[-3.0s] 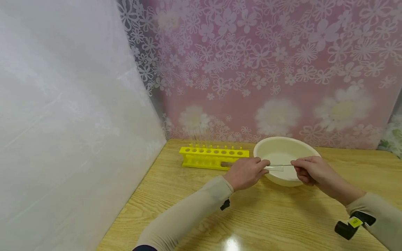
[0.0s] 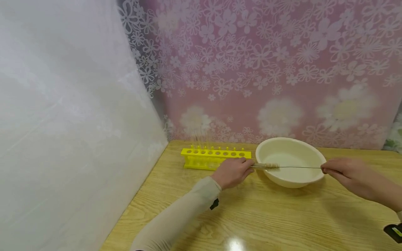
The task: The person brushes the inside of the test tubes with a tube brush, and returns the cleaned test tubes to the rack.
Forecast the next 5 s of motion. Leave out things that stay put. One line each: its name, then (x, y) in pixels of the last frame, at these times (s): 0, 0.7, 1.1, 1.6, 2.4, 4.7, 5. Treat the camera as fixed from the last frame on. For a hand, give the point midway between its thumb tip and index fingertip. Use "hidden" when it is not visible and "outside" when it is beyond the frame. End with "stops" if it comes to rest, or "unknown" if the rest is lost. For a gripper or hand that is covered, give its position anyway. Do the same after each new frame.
clear glass test tube: (236, 167) (251, 168) (235, 168) (229, 167) (246, 167) (238, 166) (225, 164)
wire-handled tube brush: (284, 167) (267, 167) (276, 168) (290, 165) (263, 167) (265, 164) (287, 160)
left hand: (260, 169) (270, 171) (258, 169) (253, 167) (265, 169) (257, 168) (246, 166)
right hand: (324, 169) (292, 173) (314, 170) (335, 167) (285, 172) (299, 167) (328, 163)

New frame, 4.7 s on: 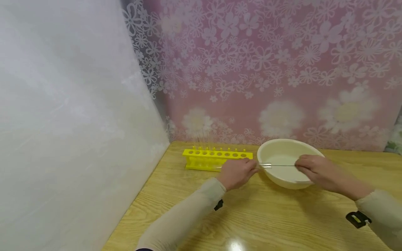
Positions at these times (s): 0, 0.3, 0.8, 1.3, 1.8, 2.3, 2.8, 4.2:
clear glass test tube: (240, 167) (227, 165) (242, 167) (249, 169) (238, 167) (231, 165) (236, 163) (255, 153)
wire-handled tube brush: (266, 165) (289, 162) (270, 165) (266, 169) (283, 164) (306, 159) (319, 160) (317, 167)
left hand: (258, 169) (248, 167) (264, 170) (268, 173) (260, 168) (252, 165) (256, 164) (264, 154)
right hand: (300, 168) (330, 164) (301, 168) (292, 174) (323, 164) (353, 156) (368, 158) (357, 163)

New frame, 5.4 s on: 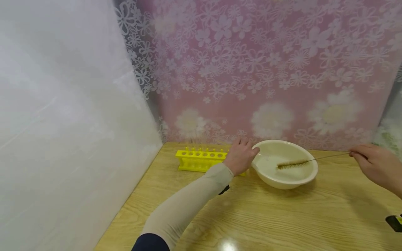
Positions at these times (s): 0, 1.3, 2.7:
clear glass test tube: (246, 149) (211, 129) (211, 143)
left hand: (260, 151) (223, 126) (220, 138)
right hand: (353, 150) (350, 154) (347, 155)

